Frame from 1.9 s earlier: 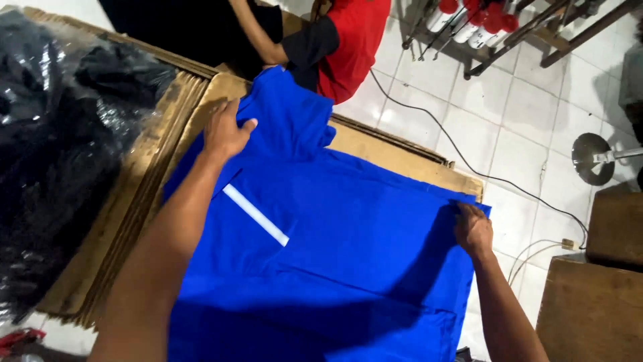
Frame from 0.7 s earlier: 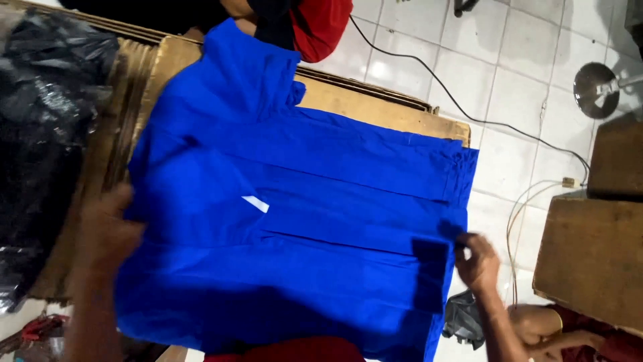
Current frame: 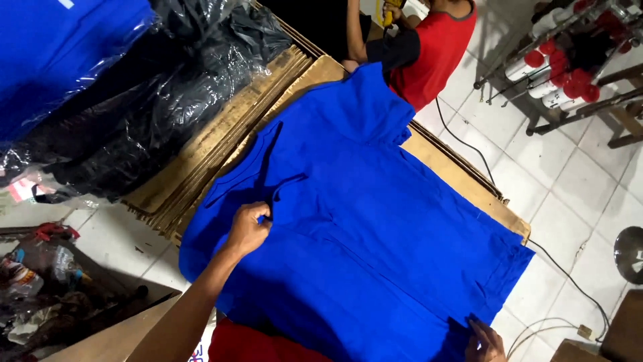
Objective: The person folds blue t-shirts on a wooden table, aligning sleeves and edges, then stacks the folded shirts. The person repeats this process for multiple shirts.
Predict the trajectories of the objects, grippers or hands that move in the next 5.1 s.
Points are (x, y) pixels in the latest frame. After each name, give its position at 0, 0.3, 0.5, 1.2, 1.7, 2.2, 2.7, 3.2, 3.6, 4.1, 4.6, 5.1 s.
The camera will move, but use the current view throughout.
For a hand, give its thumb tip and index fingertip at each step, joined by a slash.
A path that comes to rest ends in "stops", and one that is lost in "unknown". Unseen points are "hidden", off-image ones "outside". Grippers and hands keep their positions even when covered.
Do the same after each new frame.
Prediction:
blue printed t-shirt: (337, 261) (337, 266) (338, 262) (328, 257) (320, 266) (339, 270) (348, 259) (355, 250) (356, 249) (366, 262) (364, 262) (353, 243)
left hand: (265, 222)/(268, 224) (271, 179)/(268, 161) (292, 139)/(283, 121) (258, 211)/(246, 198) (259, 205)/(257, 199) (323, 218)/(311, 191) (360, 250)/(368, 246) (419, 264)/(412, 231) (415, 262)/(410, 227) (486, 339)/(494, 296) (507, 325)/(486, 303) (439, 272)/(453, 258)
right hand: (476, 330)/(470, 318) (466, 333)/(467, 317) (454, 329)/(465, 308) (319, 196)/(318, 188) (324, 212)/(316, 206) (322, 241)/(328, 228) (475, 344)/(474, 333) (491, 294)/(495, 292) (489, 299)/(495, 296) outside outside (395, 352)/(418, 332)

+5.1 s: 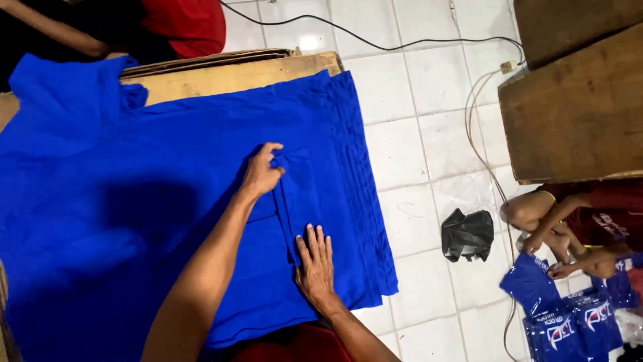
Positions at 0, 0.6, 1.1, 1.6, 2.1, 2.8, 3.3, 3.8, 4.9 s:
blue printed t-shirt: (161, 236) (155, 232) (142, 246) (195, 265) (101, 295) (72, 275) (63, 278) outside (77, 353)
left hand: (281, 171)/(282, 147) (300, 165)/(299, 136) (293, 207)/(287, 185) (332, 257)/(329, 234) (167, 314)/(160, 301) (30, 338)/(27, 337) (13, 348)/(3, 350) outside outside
right hand: (304, 265)/(298, 236) (284, 256)/(285, 231) (312, 231)/(318, 210) (304, 158)/(308, 151) (152, 181)/(138, 178) outside outside outside (198, 261)/(173, 231)

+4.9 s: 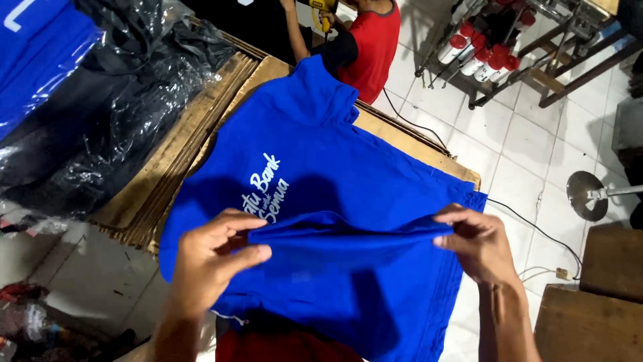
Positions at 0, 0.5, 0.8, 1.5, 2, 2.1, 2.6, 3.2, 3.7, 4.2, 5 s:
blue printed t-shirt: (347, 246) (326, 249) (328, 247) (327, 249) (324, 247) (325, 246) (361, 203) (342, 218) (344, 209) (347, 206) (348, 198)
left hand: (271, 257)/(263, 226) (284, 202)/(278, 201) (288, 192)/(280, 184) (280, 198)/(280, 193) (280, 193)/(278, 189) (279, 193)/(279, 191) (287, 170)/(282, 165) (294, 254)/(286, 236) (315, 150)/(310, 153) (307, 150)/(310, 145) (339, 158)/(323, 137)
right hand: (430, 247)/(435, 220) (367, 197)/(373, 193) (368, 192)/(373, 182) (366, 192)/(370, 189) (363, 190)/(370, 188) (364, 189)/(369, 188) (442, 187)/(454, 181) (387, 262)/(391, 260) (395, 164)/(400, 161) (397, 166)/(399, 164) (373, 175)/(389, 156)

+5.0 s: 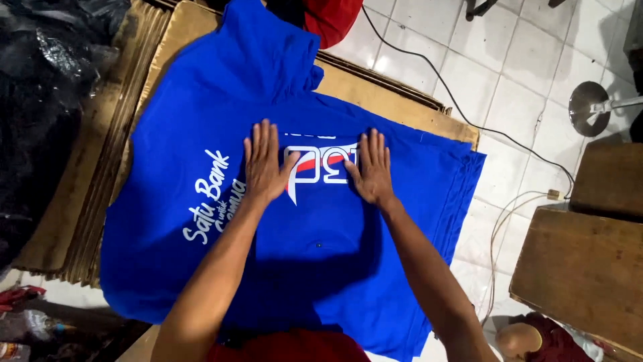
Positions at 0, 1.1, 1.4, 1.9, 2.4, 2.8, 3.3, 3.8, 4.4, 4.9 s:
blue printed t-shirt: (316, 201) (289, 241) outside outside outside outside stops
blue printed t-shirt: (221, 191) (221, 191) (221, 191) (221, 191) (221, 191) (221, 191) (292, 242) (295, 249) (292, 244) (289, 243)
left hand: (299, 153)/(274, 126) (237, 243)/(235, 229) outside outside outside outside (118, 277)/(104, 283) (107, 279)/(102, 282) (143, 330)/(143, 316) (83, 350)/(111, 359)
right hand: (345, 163)/(363, 135) (325, 274)/(329, 227) (9, 358)/(45, 251) outside outside (300, 264)/(328, 253) (402, 341)/(416, 343) (421, 357)/outside outside/(415, 353) (454, 322)/(448, 309)

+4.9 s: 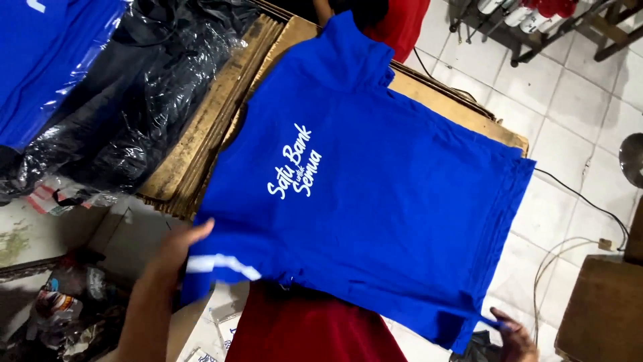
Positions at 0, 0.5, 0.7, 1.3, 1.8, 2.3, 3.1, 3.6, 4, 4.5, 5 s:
blue printed t-shirt: (357, 196) (369, 170) (368, 169) (359, 169) (361, 170) (363, 172) (376, 169) (387, 158) (392, 141) stops
left hand: (214, 220)/(226, 238) (236, 155)/(229, 152) (222, 166)/(218, 162) (203, 173)/(204, 159) (214, 160)/(214, 155) (220, 164)/(218, 158) (323, 50)/(310, 38) (331, 32)/(328, 21) (326, 25)/(325, 14) (326, 22)/(327, 12) (318, 23)/(318, 13)
right hand: (499, 320)/(493, 308) (471, 280)/(480, 269) (470, 285)/(477, 270) (463, 286)/(475, 271) (462, 285)/(473, 273) (463, 286)/(472, 274) (493, 170)/(498, 159) (506, 167)/(509, 164) (511, 167)/(519, 163) (508, 159)/(513, 151) (526, 149)/(524, 148)

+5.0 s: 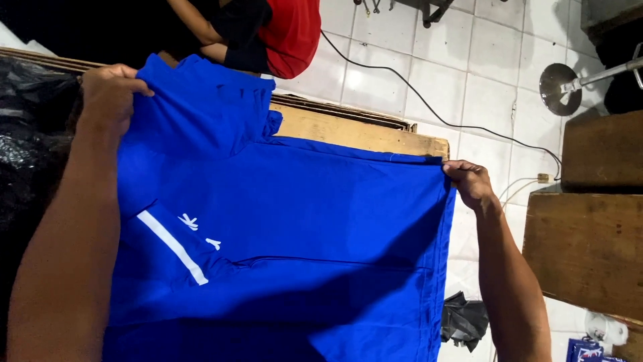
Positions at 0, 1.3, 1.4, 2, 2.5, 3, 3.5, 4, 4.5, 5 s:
blue printed t-shirt: (276, 251) (281, 286) (282, 283) (280, 280) (280, 280) (212, 307) (211, 314) (241, 301) (250, 311) (267, 292)
left hand: (152, 94)/(145, 82) (139, 274)/(136, 266) (135, 281)/(136, 276) (103, 256)/(92, 251) (90, 203)/(83, 198) (118, 320)/(102, 317) (116, 280)/(104, 279) (90, 311)/(81, 307) (114, 306)/(59, 310) (259, 301)/(243, 281)
right hand: (445, 168)/(443, 166) (430, 273)/(433, 260) (427, 273)/(429, 259) (419, 252)/(429, 242) (393, 258)/(412, 237) (228, 259)/(228, 245) (215, 255)/(212, 240) (208, 287)/(211, 254) (297, 295)/(309, 268) (402, 284)/(408, 265)

